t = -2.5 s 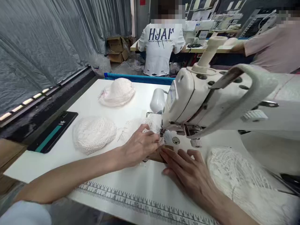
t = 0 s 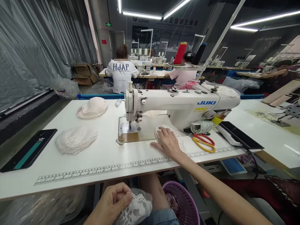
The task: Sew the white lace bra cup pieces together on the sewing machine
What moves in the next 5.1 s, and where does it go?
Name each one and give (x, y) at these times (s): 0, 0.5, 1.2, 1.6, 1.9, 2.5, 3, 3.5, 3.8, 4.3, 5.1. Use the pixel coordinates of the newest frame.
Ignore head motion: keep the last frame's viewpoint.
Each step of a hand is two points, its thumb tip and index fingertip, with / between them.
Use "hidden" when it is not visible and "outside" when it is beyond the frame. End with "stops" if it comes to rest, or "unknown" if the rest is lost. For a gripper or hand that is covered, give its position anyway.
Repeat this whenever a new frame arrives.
white lace bra cup piece: (135, 207) (128, 195) (119, 213) (127, 217) (127, 220) outside outside (113, 222) (121, 207) outside outside
white lace bra cup piece: (169, 139) outside (137, 224) (138, 222) outside outside outside outside (131, 210) outside outside
left hand: (132, 194)/(130, 203) (129, 184)/(132, 187) (124, 202)/(129, 197) (127, 203)/(132, 200) (127, 208)/(131, 204) (121, 219)/(123, 221) outside/(121, 224) (118, 199)/(114, 207) (113, 214)/(113, 192) outside outside
right hand: (151, 142)/(154, 136) (146, 221)/outside (126, 210)/(132, 217) (131, 204)/(133, 209) (129, 204)/(132, 207) outside/(130, 223) (126, 217)/(132, 216) (114, 219)/(116, 206) (126, 201)/(127, 204) (127, 218)/(133, 221) (133, 223)/outside

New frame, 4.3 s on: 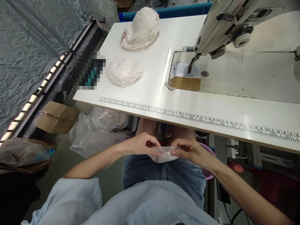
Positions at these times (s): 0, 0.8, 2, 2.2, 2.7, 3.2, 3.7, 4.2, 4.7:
left hand: (163, 157)/(163, 154) (159, 159)/(159, 158) (158, 159)/(160, 157) (160, 161)/(162, 157) (164, 160)/(163, 157) (160, 159)/(159, 157) (167, 160)/(166, 158) stops
right hand: (171, 152)/(172, 154) (174, 157)/(177, 159) (172, 159)/(172, 160) (169, 159)/(172, 162) (171, 164)/(171, 159) (172, 159)/(171, 160) (170, 159)/(170, 160) (169, 162)/(168, 160) (168, 159)/(170, 163)

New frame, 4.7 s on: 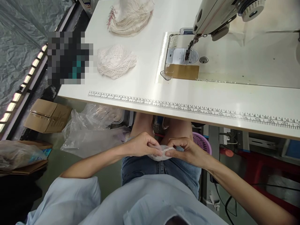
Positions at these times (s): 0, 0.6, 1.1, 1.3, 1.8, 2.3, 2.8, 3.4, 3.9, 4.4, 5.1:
white lace bra cup piece: (160, 151) (161, 153) (162, 152) (161, 151) (165, 151) (166, 151) (166, 152) (166, 151) (164, 149) (148, 112) (123, 81)
white lace bra cup piece: (161, 154) (161, 155) (163, 154) (163, 154) (167, 155) (167, 154) (166, 155) (166, 154) (165, 152) (178, 130) (195, 149)
left hand: (164, 156)/(163, 153) (165, 155)/(165, 154) (165, 154)/(164, 154) (163, 153)/(163, 153) (165, 153)/(164, 152) (165, 150)/(164, 152) (160, 157)/(163, 153) (159, 158)/(164, 153) (164, 149)/(162, 148) (162, 87)/(144, 102) (224, 134)/(204, 138)
right hand: (165, 154)/(168, 157) (165, 154)/(168, 156) (167, 157)/(169, 157) (168, 156)/(167, 155) (172, 151)/(170, 155) (171, 147)/(173, 151) (171, 148)/(173, 152) (173, 149)/(173, 151) (172, 151)/(167, 141) (216, 130)/(214, 133) (216, 139)/(209, 131)

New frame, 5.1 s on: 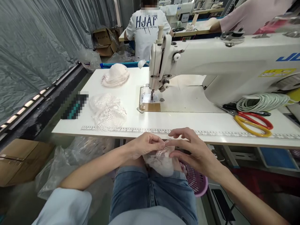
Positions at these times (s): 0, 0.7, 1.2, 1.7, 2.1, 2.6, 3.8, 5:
white lace bra cup piece: (160, 161) (169, 167) (159, 166) (161, 163) (157, 165) (160, 165) (157, 111) (162, 96)
left hand: (170, 145)/(166, 151) (177, 161)/(170, 163) (167, 162)/(162, 165) (160, 166)/(157, 167) (152, 166)/(153, 172) (151, 160)/(153, 167) (146, 108)/(148, 112) (149, 102)/(151, 104)
right hand: (170, 150)/(166, 145) (179, 158)/(179, 166) (181, 164)/(175, 158) (161, 162)/(164, 166) (161, 165)/(162, 166) (179, 162)/(179, 166) (156, 109)/(158, 110) (155, 109)/(154, 104)

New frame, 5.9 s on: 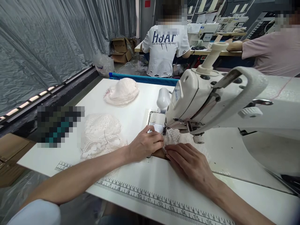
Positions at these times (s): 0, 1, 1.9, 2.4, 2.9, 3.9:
white lace bra cup piece: (178, 139) (177, 139) (177, 138) (182, 140) (176, 167) outside
left hand: (160, 141)/(163, 145) (160, 145)/(167, 146) (159, 140)/(165, 139) (152, 135)/(160, 135) (168, 163)/(159, 148) outside
right hand: (170, 154)/(166, 154) (168, 162)/(168, 150) (169, 160)/(170, 152) (167, 148)/(170, 145) (169, 148)/(169, 142) outside

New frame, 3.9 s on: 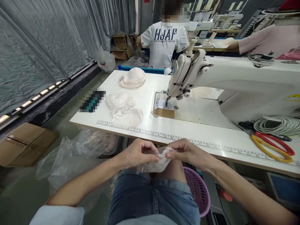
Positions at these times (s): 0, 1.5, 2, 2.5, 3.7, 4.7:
white lace bra cup piece: (127, 116) (127, 116) (129, 118) (147, 135) (170, 176) (171, 175)
white lace bra cup piece: (157, 161) hidden hidden hidden (165, 191) (172, 177)
left hand: (162, 161)/(160, 159) (155, 174)/(154, 168) (139, 108)/(140, 105) (153, 135)/(150, 128) (178, 168)/(176, 169) (171, 171)/(173, 170)

